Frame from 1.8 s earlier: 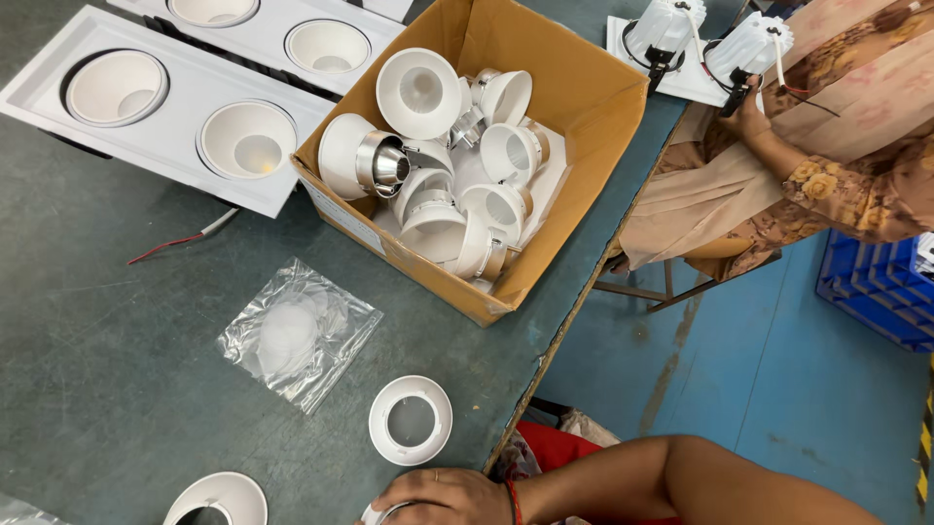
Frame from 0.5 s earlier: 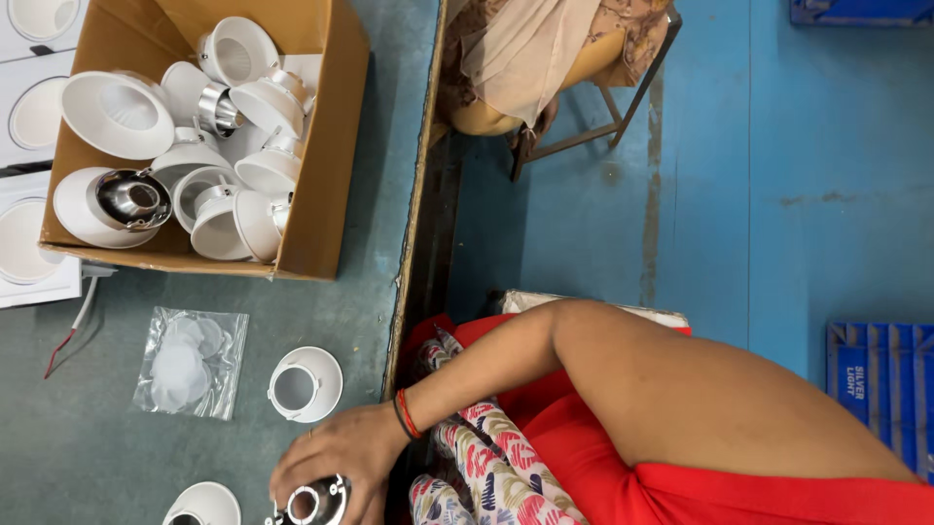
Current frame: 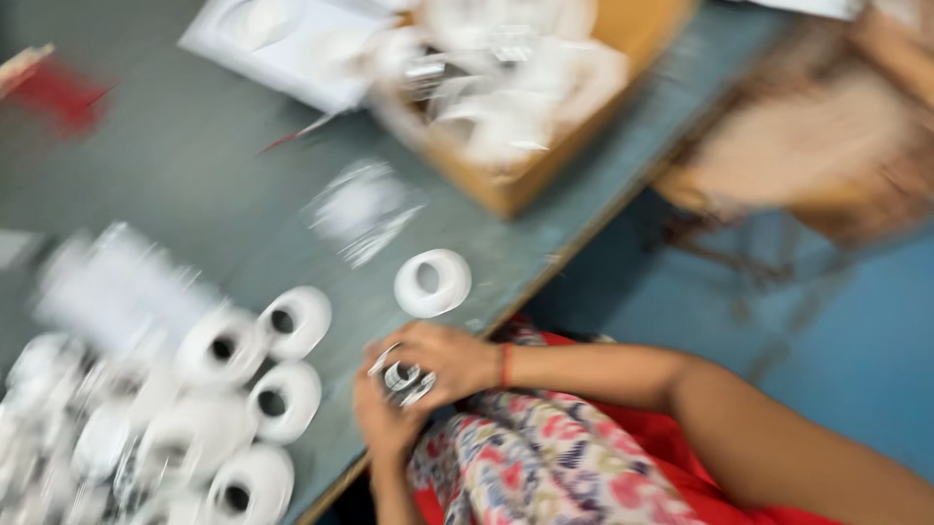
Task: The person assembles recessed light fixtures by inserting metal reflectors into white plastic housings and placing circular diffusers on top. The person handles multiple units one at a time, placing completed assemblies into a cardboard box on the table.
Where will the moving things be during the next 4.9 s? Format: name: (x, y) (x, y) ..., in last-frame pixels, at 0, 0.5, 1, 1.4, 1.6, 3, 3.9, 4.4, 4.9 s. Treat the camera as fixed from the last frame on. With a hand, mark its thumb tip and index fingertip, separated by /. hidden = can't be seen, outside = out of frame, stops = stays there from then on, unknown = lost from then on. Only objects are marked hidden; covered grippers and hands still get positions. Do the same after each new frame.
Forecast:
white housing with chrome reflector: (403, 378) (428, 355) (428, 353) (427, 352) (427, 354) (429, 342) (497, 97) (511, 99) (511, 99)
white housing with frosted diffuser: (432, 283) (432, 283) (432, 283) (432, 283) (432, 283) (432, 283) (432, 283) (420, 314) (423, 308)
left hand: (429, 383)/(389, 347) (451, 380)/(382, 335) (451, 376)/(385, 332) (446, 374)/(383, 332) (445, 374)/(384, 331) (454, 352)/(401, 325) (443, 361)/(397, 341) (375, 361)/(341, 357) (139, 428)/(131, 418)
right hand: (412, 407)/(385, 366) (439, 391)/(402, 338) (433, 388)/(397, 335) (426, 385)/(401, 328) (427, 385)/(405, 329) (382, 319)/(341, 287) (483, 122)/(483, 78) (428, 337)/(402, 304) (425, 318)/(402, 276)

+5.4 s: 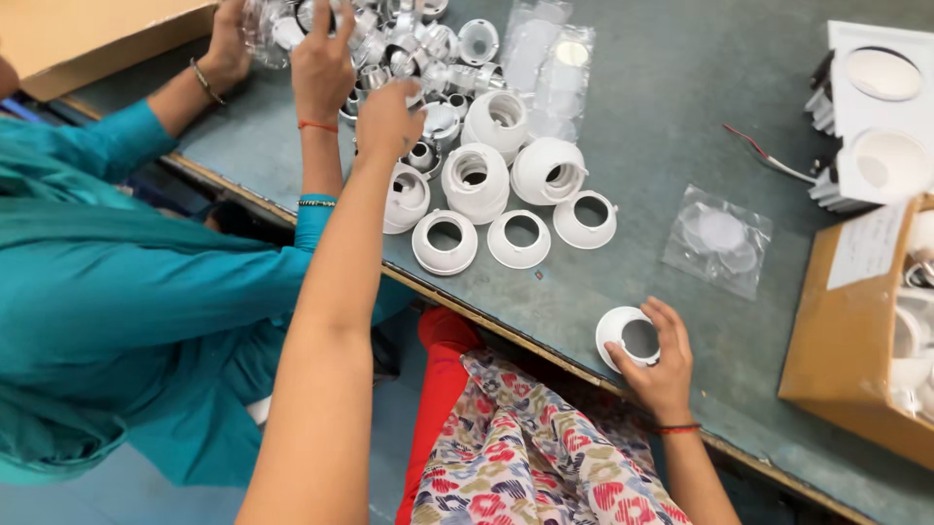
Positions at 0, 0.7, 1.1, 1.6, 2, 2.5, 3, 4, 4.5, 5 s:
white housing with frosted diffuser: (629, 338) (628, 343) (634, 345) (634, 345) (634, 345) (623, 345) (630, 348) (634, 345) (623, 358) (620, 358)
chrome reflector: hidden (421, 59) (604, 340) (629, 393) (613, 404) (652, 353) (632, 349) (634, 347) (616, 358) (615, 357)
left hand: (427, 110)/(418, 86) (425, 74)/(423, 78) (583, 371)/(587, 354) (602, 427)/(615, 403) (579, 368)/(590, 383) (611, 382)/(603, 318) (608, 381)/(614, 314) (608, 379)/(613, 314) (629, 393)/(624, 321) (625, 393)/(621, 325)
right hand: (610, 344)/(644, 309) (615, 345)/(649, 312) (583, 403)/(642, 332) (626, 400)/(634, 350) (585, 431)/(626, 367) (630, 379)/(663, 318) (621, 378)/(639, 313) (626, 373)/(638, 315) (643, 373)/(677, 295) (717, 317)/(670, 265)

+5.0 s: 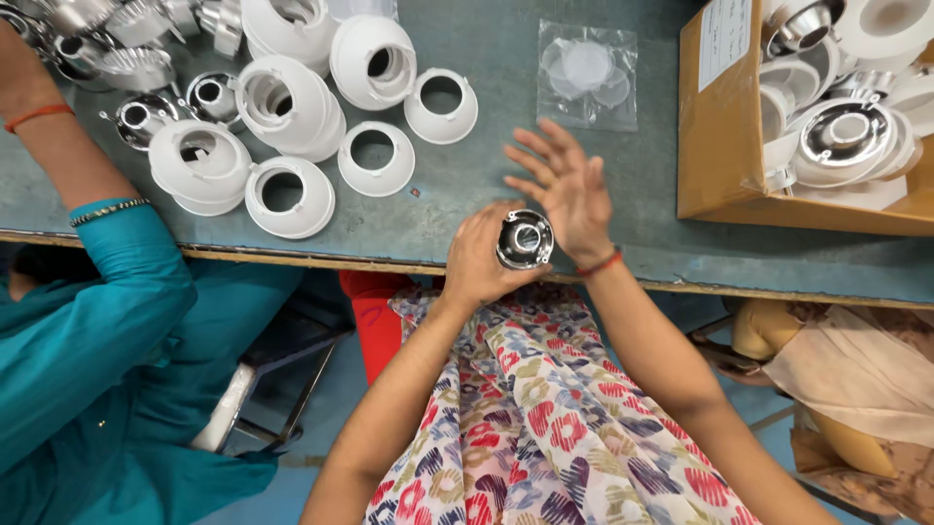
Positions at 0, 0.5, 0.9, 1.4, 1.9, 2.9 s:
white housing with frosted diffuser: (522, 242) (509, 251) (506, 253) (532, 217) outside hidden
chrome reflector: (524, 239) (510, 243) (509, 241) (555, 206) outside hidden
left hand: (545, 269)/(519, 205) (517, 290)/(461, 202) (516, 285)/(462, 200) (506, 308)/(455, 202) (503, 280)/(474, 217) (160, 97)/(132, 87)
right hand: (600, 161)/(544, 120) (512, 268)/(512, 176) (522, 160)/(473, 121) (535, 239)/(563, 181) (842, 167)/(904, 156) (539, 205)/(545, 200)

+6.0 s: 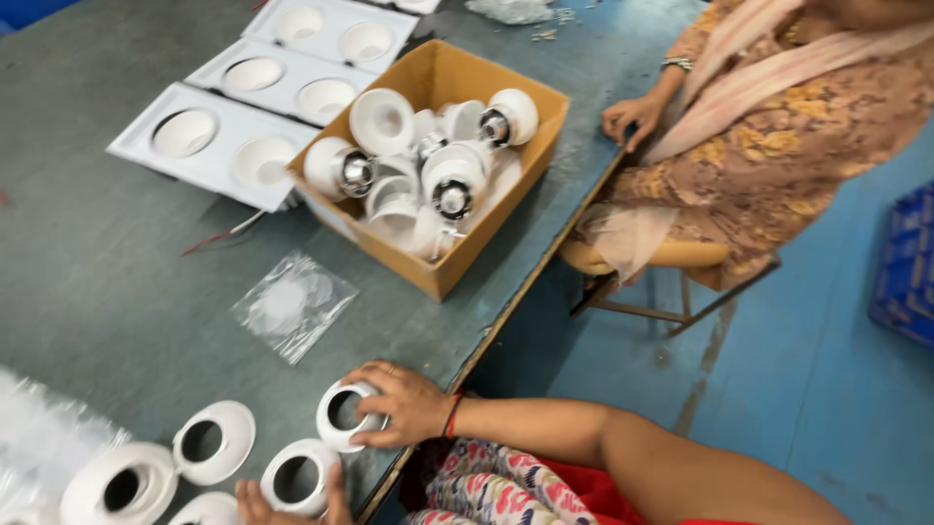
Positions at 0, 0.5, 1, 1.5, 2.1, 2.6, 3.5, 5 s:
white plastic housing: (350, 416) (353, 420) (359, 411) (359, 411) (359, 411) (359, 411) (359, 411) (377, 408)
white plastic housing: (301, 478) (288, 477) (280, 448) stops
clear plastic bag of diffusers: (295, 305) (295, 305) (277, 313) (283, 306) stops
frosted diffuser disc: hidden hidden hidden hidden (339, 299) (358, 408) (359, 448) (373, 406)
left hand: (331, 469)/(248, 488) (331, 458)/(256, 470) (338, 457)/(277, 461) (340, 454)/(287, 456) (321, 447)/(274, 443) (320, 473)/(279, 473) (344, 467)/(331, 456) (407, 422)/(326, 399)
right hand: (357, 444)/(368, 415) (376, 410)/(366, 396) (270, 312)/(280, 265) (303, 264)/(299, 262) (359, 289)/(352, 274) (367, 430)/(345, 399) (390, 437)/(386, 438) (407, 376)/(413, 382)

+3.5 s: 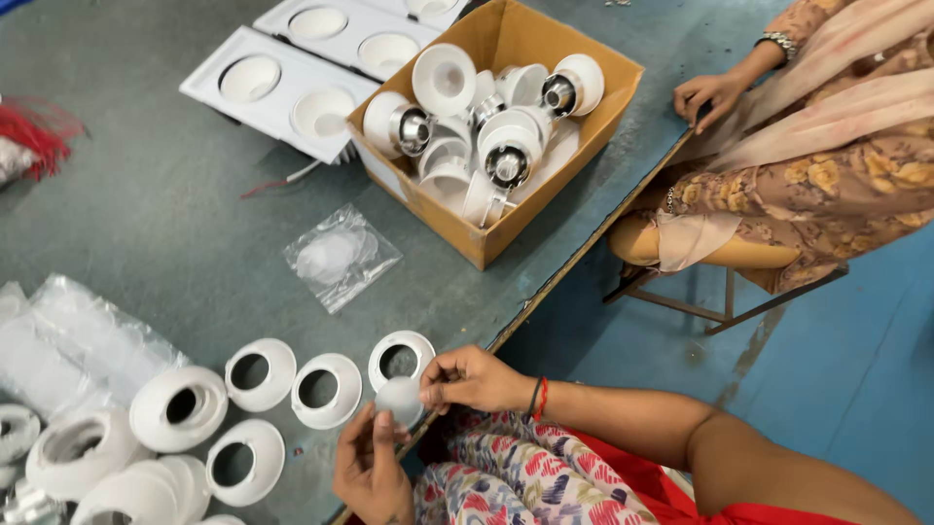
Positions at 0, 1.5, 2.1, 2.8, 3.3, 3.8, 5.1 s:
white plastic housing: (325, 391) (325, 391) (325, 391) (325, 391) (325, 391) (325, 391) (353, 339)
frosted diffuser disc: (400, 401) (408, 369) (410, 367) (398, 376) (399, 374) (406, 368) (411, 357)
left hand: (383, 417)/(371, 405) (445, 383)/(371, 351) (439, 384)/(379, 355) (424, 398)/(372, 363) (429, 394)/(380, 363) (436, 383)/(396, 368) (378, 365)/(335, 347)
right hand: (429, 395)/(425, 396) (448, 339)/(453, 346) (458, 355)/(450, 350) (412, 372)/(421, 372) (415, 371)/(431, 363) (427, 355)/(444, 354) (391, 294)/(382, 282)

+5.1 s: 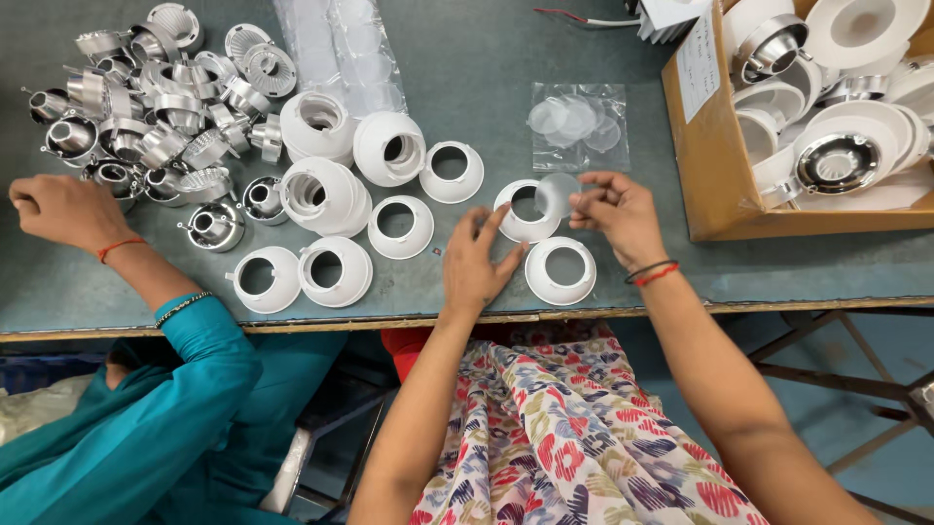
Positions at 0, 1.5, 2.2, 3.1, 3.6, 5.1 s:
frosted diffuser disc: (558, 195) (515, 199) (510, 205) (509, 208) (516, 199) (516, 199)
left hand: (523, 246)/(506, 203) (505, 234)/(487, 202) (508, 235)/(490, 202) (502, 243)/(482, 212) (286, 217)/(234, 183) (293, 148)/(196, 179)
right hand: (579, 199)/(580, 182) (554, 194)/(554, 198) (540, 201)/(550, 208) (544, 195)/(559, 203) (577, 165)/(591, 182) unknown

